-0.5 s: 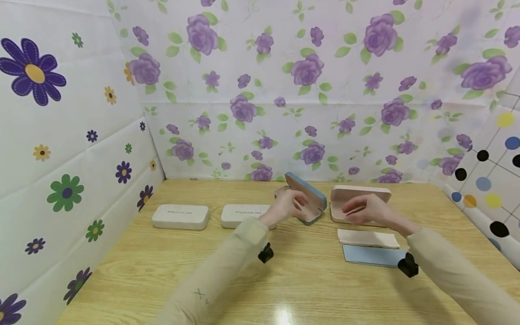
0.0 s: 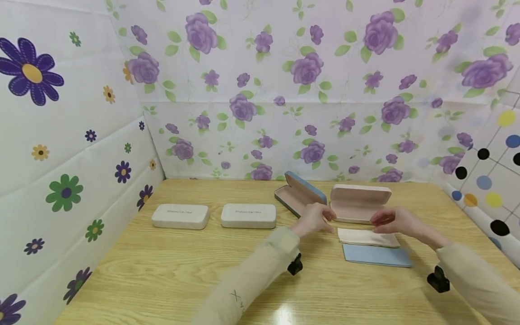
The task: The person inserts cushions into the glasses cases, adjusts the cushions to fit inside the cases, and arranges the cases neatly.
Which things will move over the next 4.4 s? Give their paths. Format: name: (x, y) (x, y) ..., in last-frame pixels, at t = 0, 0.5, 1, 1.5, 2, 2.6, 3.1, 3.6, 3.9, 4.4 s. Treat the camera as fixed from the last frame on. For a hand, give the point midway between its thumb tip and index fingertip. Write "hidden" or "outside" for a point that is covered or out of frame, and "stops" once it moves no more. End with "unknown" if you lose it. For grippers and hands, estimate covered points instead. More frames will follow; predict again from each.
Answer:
cream cloth cushion: (368, 237) (370, 238) (369, 238) (369, 238) (370, 237) (353, 223) (333, 213) (315, 207) (304, 204) (298, 203)
left hand: (330, 222) (336, 228) (335, 229) (336, 230) (337, 228) (323, 212) (305, 203) (291, 193) (284, 190) (280, 188)
right hand: (367, 223) (378, 230) (380, 232) (380, 234) (382, 232) (370, 217) (351, 214) (329, 213) (317, 212) (310, 211)

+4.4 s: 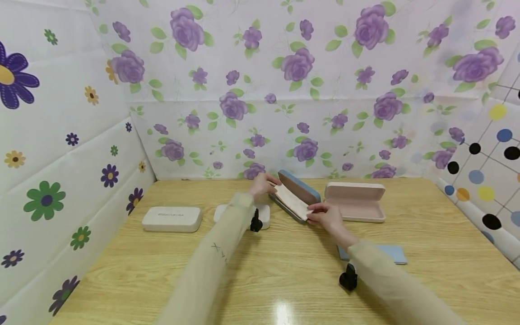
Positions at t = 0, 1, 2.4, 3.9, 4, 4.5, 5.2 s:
left hand: (274, 187) (273, 189) (279, 174) (280, 174) (280, 174) (278, 175) (276, 181)
right hand: (303, 210) (303, 211) (314, 196) (311, 193) (309, 194) (305, 198) (303, 203)

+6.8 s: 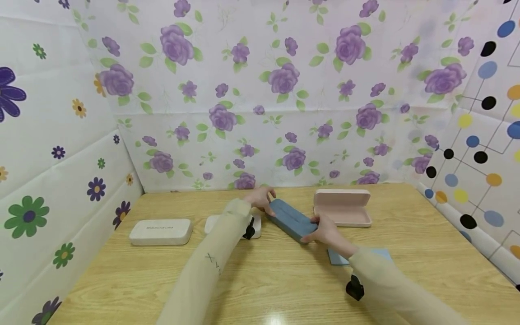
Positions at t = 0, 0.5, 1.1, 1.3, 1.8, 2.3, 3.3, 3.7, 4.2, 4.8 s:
blue glasses case: (292, 220) (299, 225) (303, 229) (305, 231) (307, 234) (303, 240) (291, 249) (279, 254) (252, 255) (221, 262)
left hand: (272, 204) (280, 211) (278, 219) (277, 222) (279, 229) (274, 240) (262, 252) (249, 254) (221, 254) (191, 258)
right hand: (302, 225) (314, 229) (323, 227) (324, 227) (328, 226) (322, 228) (311, 237) (300, 243) (275, 248) (246, 256)

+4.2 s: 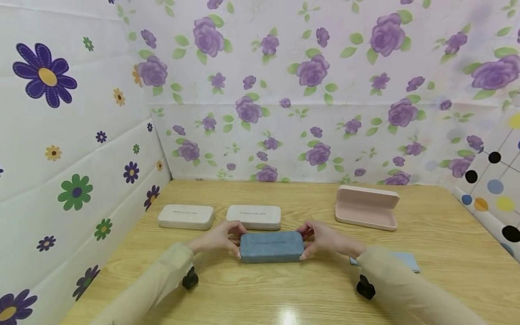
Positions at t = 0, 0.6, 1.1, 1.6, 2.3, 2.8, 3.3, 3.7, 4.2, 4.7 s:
blue glasses case: (271, 246) (241, 250) (220, 251) (206, 250) (185, 246) (176, 245) stops
left hand: (242, 243) (213, 244) (193, 244) (180, 243) (159, 238) (150, 237) (149, 236) (149, 223) (189, 202) (247, 195)
right hand: (295, 242) (266, 247) (245, 249) (231, 248) (209, 246) (198, 248) (199, 243) (207, 237) (244, 207) (295, 198)

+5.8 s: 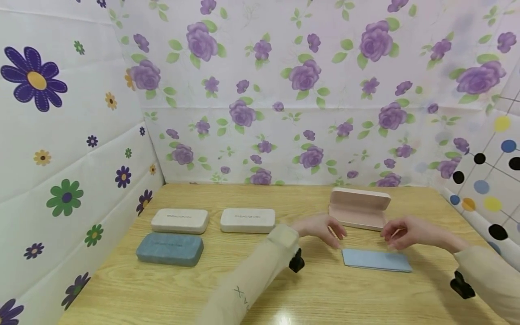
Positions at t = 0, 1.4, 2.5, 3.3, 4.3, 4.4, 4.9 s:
light blue cloth cushion: (376, 260) (373, 247) (360, 215) stops
left hand: (337, 239) (340, 239) (330, 206) (332, 210) (331, 211) (330, 212) (329, 207)
right hand: (379, 237) (390, 245) (378, 213) (378, 213) (376, 214) (376, 214) (381, 209)

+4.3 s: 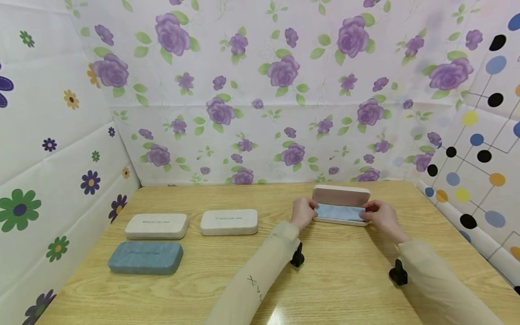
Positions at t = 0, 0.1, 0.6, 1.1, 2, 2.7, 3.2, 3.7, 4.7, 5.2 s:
white glasses case with pink lining: (340, 204) (340, 204) (340, 204) (340, 205) (338, 208) (338, 209) (338, 210) (338, 212) stops
left hand: (313, 209) (313, 209) (311, 204) (313, 191) (312, 189) (313, 189) (313, 192) (313, 196) (312, 200) (312, 203)
right hand: (356, 210) (357, 210) (361, 205) (367, 194) (357, 194) (357, 195) (357, 195) (356, 199) (358, 204) (358, 207)

